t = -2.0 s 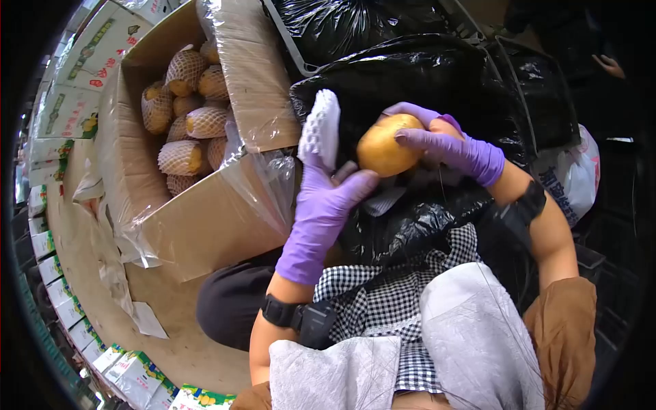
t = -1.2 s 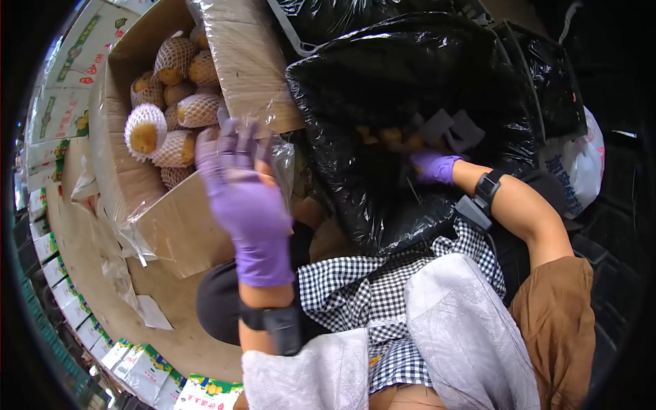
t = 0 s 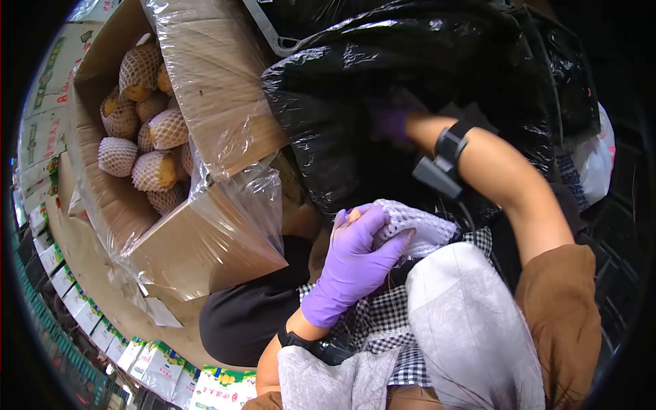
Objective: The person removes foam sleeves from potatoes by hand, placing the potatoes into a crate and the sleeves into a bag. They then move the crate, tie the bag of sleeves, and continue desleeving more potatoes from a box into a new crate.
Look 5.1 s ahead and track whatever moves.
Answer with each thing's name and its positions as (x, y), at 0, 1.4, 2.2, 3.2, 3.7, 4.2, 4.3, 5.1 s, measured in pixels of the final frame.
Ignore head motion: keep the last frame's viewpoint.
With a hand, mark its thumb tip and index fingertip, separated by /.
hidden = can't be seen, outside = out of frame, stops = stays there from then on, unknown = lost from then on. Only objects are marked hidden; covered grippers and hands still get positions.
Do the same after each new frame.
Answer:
yellow potato: hidden (312, 176) (132, 142) (132, 142) (132, 142) (132, 142) (132, 142) (121, 120)
white foam sleeve: (415, 225) (317, 127) (129, 121) (129, 121) (129, 121) (129, 121) (129, 121) (125, 116)
long yellow potato: hidden hidden hidden hidden hidden (366, 160) (370, 174) (122, 59)
white foam sleeve: hidden hidden (456, 120) (333, 193) (331, 151) (328, 142) (333, 143) (120, 61)
left hand: (402, 239)/(398, 222) (285, 249)/(278, 188) (362, 249)/(359, 243) (336, 215)/(320, 189) (314, 198)/(306, 175) (347, 317)/(336, 190) (330, 331)/(328, 192) (135, 127)/(110, 112)
right hand: (359, 132)/(353, 114) (342, 250)/(331, 216) (483, 122)/(474, 104) (385, 165)/(383, 159) (432, 186)/(426, 161) (375, 214)/(336, 180) (379, 243)/(325, 197) (170, 226)/(178, 190)

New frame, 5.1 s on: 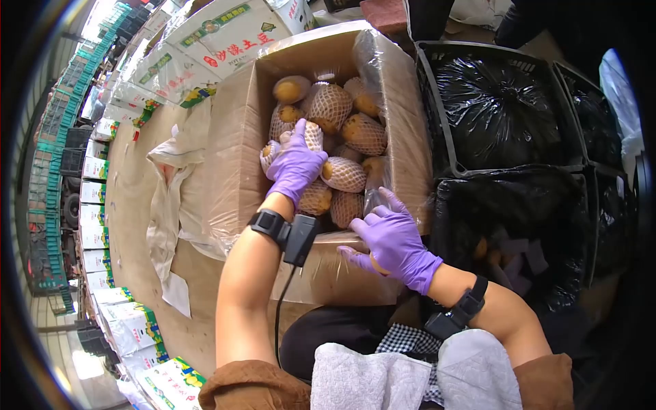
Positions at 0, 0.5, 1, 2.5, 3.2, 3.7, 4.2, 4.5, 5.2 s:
large potato in foam netting: (314, 196) (347, 125) (343, 137) (363, 129) (365, 157) stops
white foam sleeve: hidden hidden hidden hidden hidden (438, 341) (432, 346) (437, 336) (445, 328)
left hand: (322, 153)/(300, 122) (363, 169)/(366, 138) (330, 212)/(334, 205) (361, 154)/(365, 136) (374, 203)/(364, 187) (473, 349)/(472, 336) (455, 340)/(462, 329) (455, 338)/(462, 325) (460, 328)/(462, 320)
right hand: (345, 250)/(361, 228) (346, 247)/(360, 229) (349, 247)/(366, 233) (349, 247)/(365, 231) (510, 265)/(508, 253) (486, 305)/(476, 304) (467, 255)/(460, 245) (467, 238)/(463, 234) (457, 258)/(452, 246)

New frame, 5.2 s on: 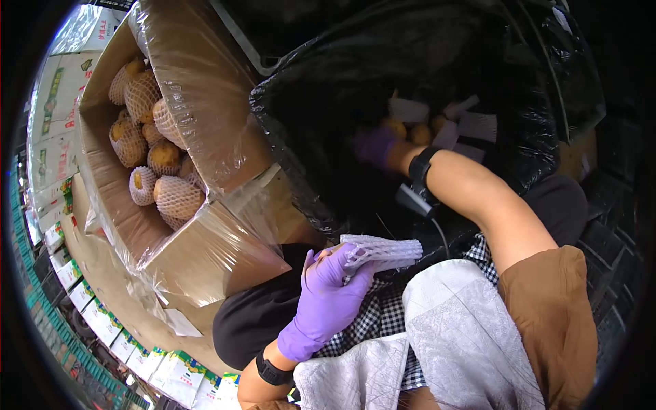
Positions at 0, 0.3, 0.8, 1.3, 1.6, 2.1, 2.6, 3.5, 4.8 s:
long yellow potato: hidden (422, 153) (427, 151) (436, 146) (311, 173) (288, 165) (176, 167) stops
white foam sleeve: (381, 252) (382, 250) (387, 218) (318, 166) (271, 149) (280, 143) (176, 167) stops
small yellow potato: hidden (452, 153) (468, 164) (496, 184) (399, 157) (389, 188) (404, 198) (428, 215) (118, 172)
white foam sleeve: hidden hidden hidden hidden hidden hidden hidden (366, 199) (112, 172)
left hand: (373, 268)/(371, 256) (367, 272)/(367, 260) (359, 256)/(360, 240) (332, 290)/(276, 216) (252, 344)/(227, 239) (261, 259)/(202, 216) (265, 246)/(164, 236) (327, 271)/(297, 263) (186, 218)/(188, 185)
right hand: (366, 158)/(355, 147) (428, 156)/(412, 133) (412, 175)/(411, 168) (452, 185)/(410, 168) (309, 187)/(294, 204) (273, 247)/(262, 223) (434, 174)/(435, 160) (347, 281)/(347, 258) (405, 125)/(412, 111)

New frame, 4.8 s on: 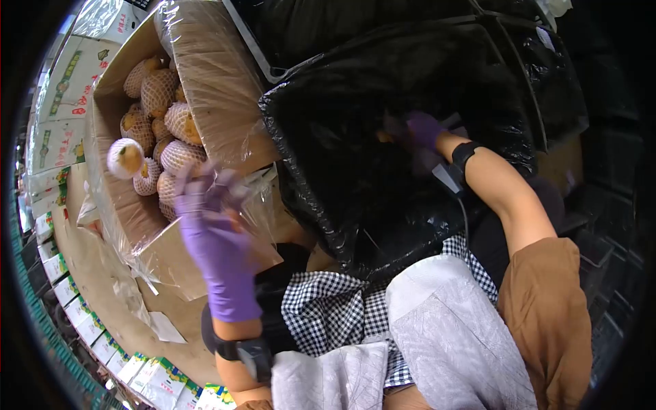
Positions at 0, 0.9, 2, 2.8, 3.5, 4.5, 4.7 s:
small yellow potato: (126, 158) (149, 134) stops
white foam sleeve: (120, 157) (149, 134) stops
yellow potato: hidden hidden (364, 186) (326, 172) (259, 150) (155, 217) (155, 217)
white foam sleeve: hidden (365, 208) (322, 156) (333, 120) (265, 143) (155, 217) (155, 217)
left hand: (196, 189)/(200, 165) (352, 221)/(332, 182) (363, 222)/(317, 160) (281, 240)/(275, 172) (234, 209)/(204, 180) (282, 223)/(236, 181) (376, 191)/(363, 169)
right hand: (391, 137)/(398, 126) (353, 206)/(342, 194) (368, 183)/(347, 164) (303, 160)/(300, 143) (262, 240)/(232, 241) (419, 158)/(412, 143) (405, 158)/(397, 137)

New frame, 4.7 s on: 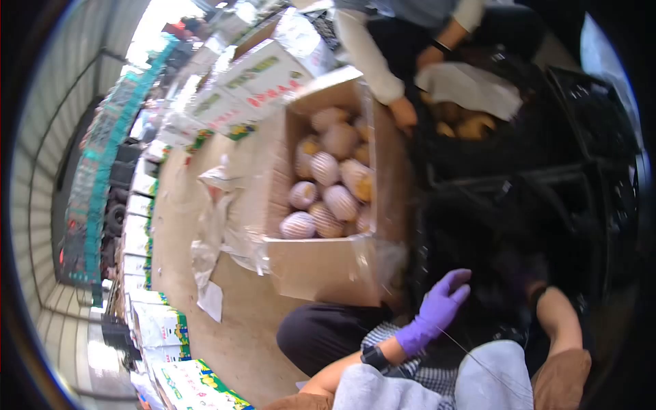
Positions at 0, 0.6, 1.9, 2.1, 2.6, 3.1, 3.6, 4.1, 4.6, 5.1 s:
handful of bare potatoes: hidden (457, 279) (467, 289) (464, 288) (472, 289) (472, 293) (474, 292) (492, 320) (435, 317) (376, 233)
left hand: (465, 289)/(464, 271) (448, 261)/(463, 264) (453, 260)/(479, 269) (438, 261)/(473, 269) (450, 261)/(479, 272) (459, 269)/(480, 280) (450, 269)/(481, 275) (484, 310)/(499, 300) (395, 304)/(438, 282) (332, 251)/(334, 207)
right hand: (496, 278)/(497, 259) (505, 286)/(499, 274) (511, 264)/(512, 250) (508, 267)/(512, 244) (533, 234)/(527, 227) (512, 238)/(513, 224) (539, 273)/(537, 244) (528, 313)/(522, 299) (448, 335)/(503, 306) (422, 240)/(423, 191)

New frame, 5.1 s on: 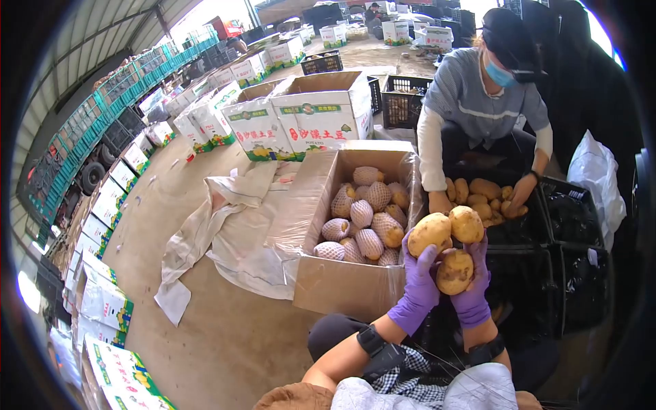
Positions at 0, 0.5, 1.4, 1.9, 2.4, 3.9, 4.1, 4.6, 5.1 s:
handful of bare potatoes: (449, 244) (382, 258) (400, 251) (371, 194) hidden hidden hidden hidden hidden
round yellow potato: hidden hidden hidden hidden hidden (481, 297) (488, 279) (450, 297) (447, 298)
oblong yellow potato: hidden hidden hidden hidden hidden (512, 292) (499, 294) (460, 317) (464, 307)
left hand: (431, 248)/(421, 229) (338, 237)/(346, 230) (398, 256)/(387, 240) (342, 238)/(328, 223) (373, 250)/(367, 231) (487, 300)/(481, 297) (487, 272)/(496, 282) (441, 282)/(459, 299) (440, 282)/(460, 292)
right hand: (476, 246)/(471, 228) (425, 257)/(408, 256) (422, 233)/(402, 232) (399, 178)/(365, 180) (458, 252)/(456, 244) (506, 286)/(505, 282) (506, 276)/(499, 288) (485, 343)/(484, 344) (479, 296)/(471, 305)

